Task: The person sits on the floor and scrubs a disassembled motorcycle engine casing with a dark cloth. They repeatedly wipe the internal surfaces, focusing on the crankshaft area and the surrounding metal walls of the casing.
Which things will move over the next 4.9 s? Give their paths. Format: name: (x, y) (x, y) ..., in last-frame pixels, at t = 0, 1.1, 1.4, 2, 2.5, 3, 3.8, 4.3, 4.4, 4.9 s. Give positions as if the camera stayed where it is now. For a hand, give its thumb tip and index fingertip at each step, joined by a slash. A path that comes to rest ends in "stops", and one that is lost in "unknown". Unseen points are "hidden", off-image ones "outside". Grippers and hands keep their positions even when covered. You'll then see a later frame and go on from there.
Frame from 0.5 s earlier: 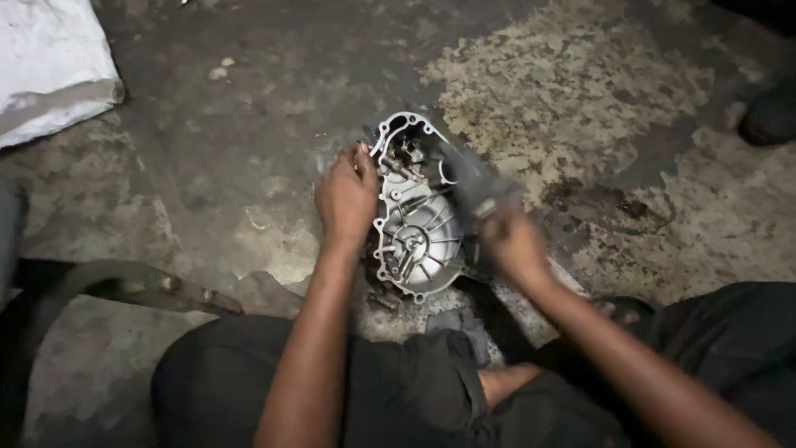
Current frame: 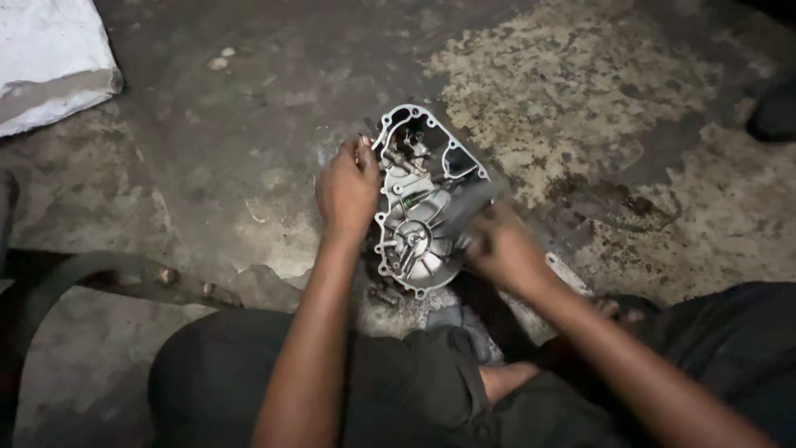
dark grey cloth: (465, 212) (429, 245) (447, 216) (465, 205) (474, 178) (467, 182) (448, 206) (430, 236) (421, 242) (433, 245)
right hand: (475, 244)/(467, 218) (450, 230)/(439, 238) (477, 228)/(474, 205) (479, 216)/(486, 197) (508, 176)/(511, 177) (498, 176)/(499, 183) (450, 236)/(442, 243) (427, 284)/(426, 276) (429, 281)/(426, 271) (430, 277)/(425, 268)

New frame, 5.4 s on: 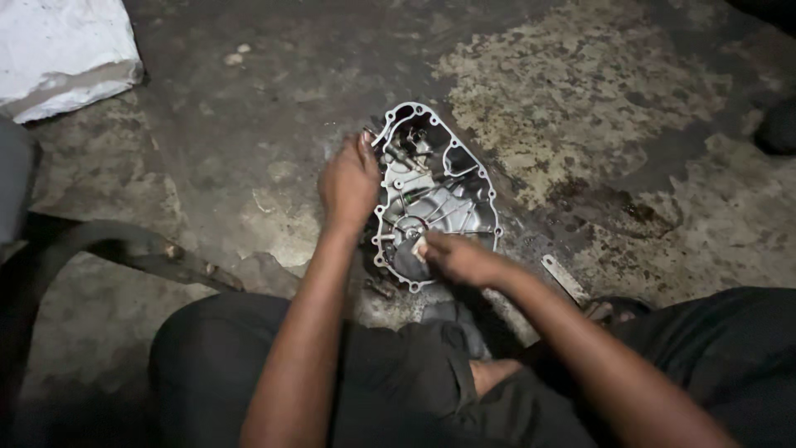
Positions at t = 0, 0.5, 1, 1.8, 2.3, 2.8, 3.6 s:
dark grey cloth: (413, 259) (423, 260) (415, 205) (421, 205) (423, 243) (416, 235) (444, 210)
right hand: (423, 250)/(424, 249) (433, 241)/(429, 237) (416, 236)/(420, 228) (426, 254)/(420, 234) (429, 234)/(431, 235) (410, 248)/(416, 252) (427, 259)/(424, 244)

